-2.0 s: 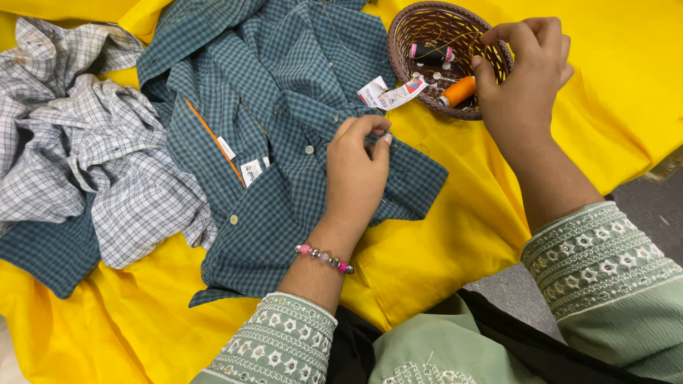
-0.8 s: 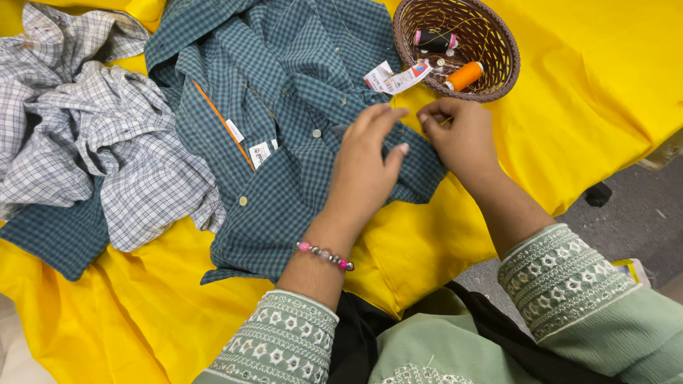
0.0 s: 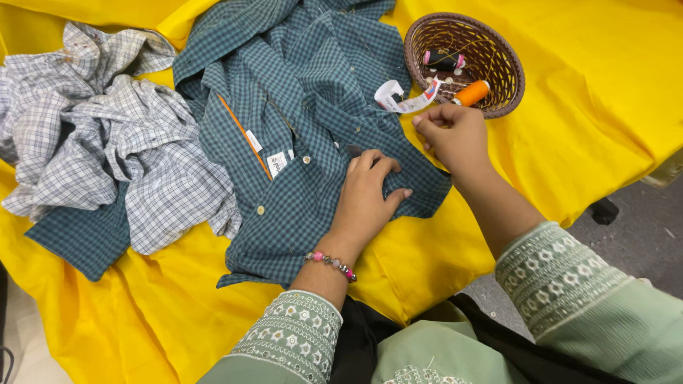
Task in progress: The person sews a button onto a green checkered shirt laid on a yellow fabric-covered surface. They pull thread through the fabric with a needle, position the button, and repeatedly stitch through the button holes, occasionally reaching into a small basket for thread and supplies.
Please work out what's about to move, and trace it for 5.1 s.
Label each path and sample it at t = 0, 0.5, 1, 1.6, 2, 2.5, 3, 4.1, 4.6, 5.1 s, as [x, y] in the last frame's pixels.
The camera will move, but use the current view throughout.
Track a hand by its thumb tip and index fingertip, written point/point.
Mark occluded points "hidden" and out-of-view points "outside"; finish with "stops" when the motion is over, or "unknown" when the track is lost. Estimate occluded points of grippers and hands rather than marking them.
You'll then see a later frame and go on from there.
strand of orange thread: [416, 119] [419, 119] [382, 55] [430, 29] [441, 58] [436, 85] [344, 109] hidden hidden hidden
left hand: [407, 197]/[397, 172] [409, 108]/[432, 110] [288, 13]/[294, 18] [418, 16]/[415, 4] [442, 55]/[426, 58] [428, 78]/[417, 89] [293, 32]/[307, 68] [450, 96]/[436, 101] [423, 16]/outside [457, 123]/[449, 116]
right hand: [416, 120]/[419, 125] [426, 126]/[423, 134] [472, 70]/[469, 76] [456, 32]/[448, 40] [446, 63]/[449, 54] [442, 97]/[449, 86] [522, 96]/[525, 93] [502, 99]/[497, 89] [489, 106]/[481, 102] [499, 96]/[491, 92]

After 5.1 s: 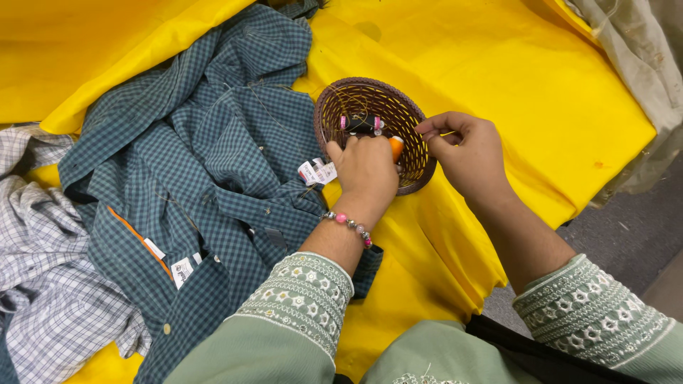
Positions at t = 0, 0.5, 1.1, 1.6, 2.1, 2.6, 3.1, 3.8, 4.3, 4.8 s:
orange thread spool: [395, 149] [402, 99] [431, 62] [419, 110] [402, 135] [372, 181] stops
strand of orange thread: hidden hidden [375, 78] [297, 84] [263, 97] [269, 75] [297, 75] [264, 190] [261, 198] [249, 41]
left hand: [394, 164]/[385, 158] [406, 122]/[397, 99] [332, 92]/[346, 109] [170, 78]/[196, 103] [256, 95]/[271, 118] [183, 105]/[204, 134] [245, 108]/[279, 132] [146, 83]/[190, 67] [87, 47]/[159, 44] [210, 32]/[276, 54]
right hand: [429, 137]/[421, 133] [415, 96]/[403, 99] [430, 56]/[435, 53] [410, 105]/[429, 105] [270, 113]/[265, 120] [373, 38]/[380, 46] [346, 51]/[357, 51] [303, 181]/[312, 173] [311, 181]/[317, 181] [297, 26]/[275, 22]

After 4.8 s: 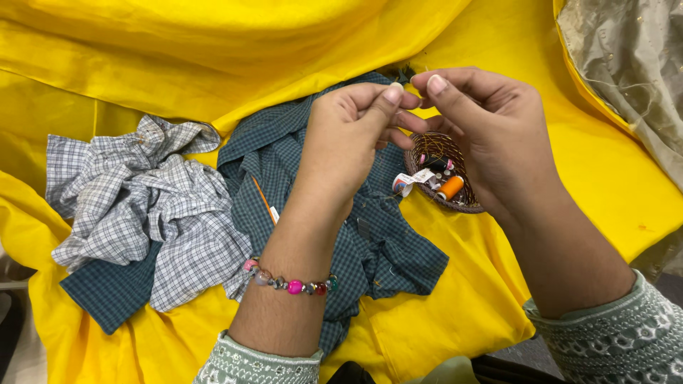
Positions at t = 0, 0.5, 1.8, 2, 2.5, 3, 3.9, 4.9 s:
strand of orange thread: [412, 92] [429, 103] [419, 95] [410, 97] [412, 99] [410, 108] [420, 129] [429, 98]
left hand: [398, 86]/[418, 100] [431, 104]/[436, 120] [409, 95]/[410, 93] [399, 88]/[401, 93] [396, 98]/[403, 107] [396, 113]/[408, 102] [415, 134]/[418, 132] [430, 105]/[429, 113]
right hand: [440, 85]/[425, 85] [441, 94]/[433, 102] [437, 100]/[419, 107] [429, 103]/[415, 111] [450, 100]/[442, 108] [430, 105]/[421, 109] [429, 116]/[420, 127] [446, 83]/[434, 99]

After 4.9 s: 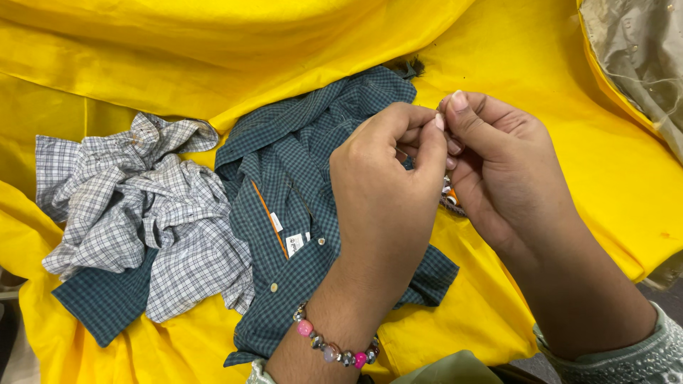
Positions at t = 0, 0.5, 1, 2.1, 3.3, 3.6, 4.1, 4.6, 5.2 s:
sewing needle: [443, 110] [455, 103] [459, 103] [460, 101] [463, 100] [462, 100] [456, 103] hidden hidden
strand of orange thread: [440, 112] [453, 107] [457, 108] [457, 106] [459, 105] [457, 104] [429, 82] [433, 97] [437, 113]
left hand: [442, 120]/[440, 128] [449, 115]/[453, 121] [454, 114]/[457, 118] [452, 113]/[456, 119] [454, 114]/[455, 121] [452, 116]/[453, 122] [425, 91]/[424, 90] [410, 112]/[433, 91] [428, 121]/[429, 121]
right hand: [458, 93]/[444, 110] [474, 89]/[454, 102] [482, 85]/[462, 99] [482, 87]/[458, 97] [483, 85]/[464, 95] [485, 84]/[460, 93] [476, 85]/[453, 99] [472, 91]/[455, 41] [450, 110]/[418, 105]

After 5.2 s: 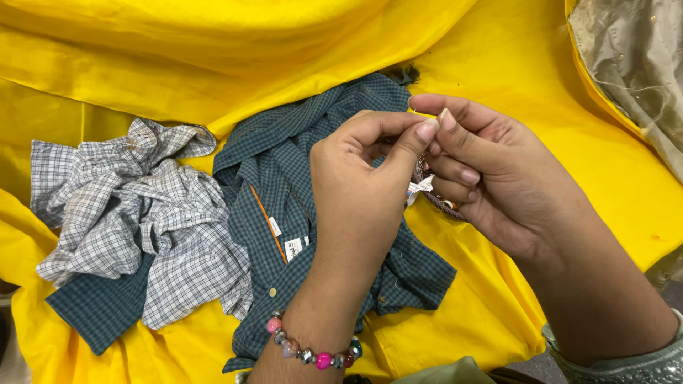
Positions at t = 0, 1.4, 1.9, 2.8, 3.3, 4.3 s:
sewing needle: hidden [420, 117] [433, 126] [436, 101] [447, 98] [460, 97]
strand of orange thread: [438, 119] [437, 116] [442, 125] [437, 100] hidden hidden
left hand: [429, 127]/[430, 127] [424, 135]/[426, 121] [443, 147]/[443, 135] [433, 125]/[423, 135] [437, 127]/[430, 144] [446, 131]/[438, 126]
right hand: [450, 117]/[419, 111] [465, 117]/[457, 113] [478, 106]/[459, 115] [481, 92]/[446, 97] [486, 92]/[451, 93] [489, 91]/[466, 97]

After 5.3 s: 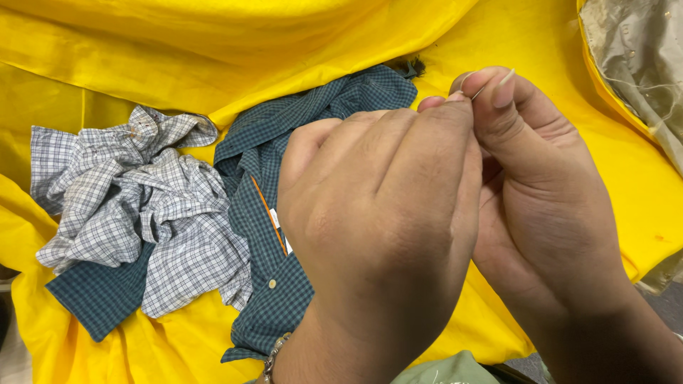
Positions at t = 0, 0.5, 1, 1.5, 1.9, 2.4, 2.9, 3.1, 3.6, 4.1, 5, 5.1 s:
sewing needle: [478, 92] hidden hidden hidden hidden hidden hidden [447, 80] hidden hidden [363, 167] [365, 168]
strand of orange thread: hidden hidden hidden hidden hidden hidden hidden hidden hidden [459, 86] [403, 171] [399, 176]
left hand: [454, 122]/[454, 139] [463, 119]/[453, 144] [459, 121]/[453, 153] [455, 125]/[454, 145] [455, 117]/[452, 147] [444, 126]/[448, 139] [444, 122]/[438, 149] [428, 127]/[431, 130] [423, 127]/[432, 132] [410, 124]/[408, 127] [355, 170]/[358, 174] [354, 172]/[359, 176]
right hand: [506, 92]/[476, 96] [512, 88]/[477, 95] [504, 93]/[476, 99] [504, 91]/[471, 95] [501, 91]/[470, 95] [511, 80]/[471, 85] [504, 70]/[453, 68] [529, 75]/[465, 82] [482, 90]/[456, 84] [516, 65]/[504, 65] [501, 157]/[495, 155] [490, 175]/[485, 172]

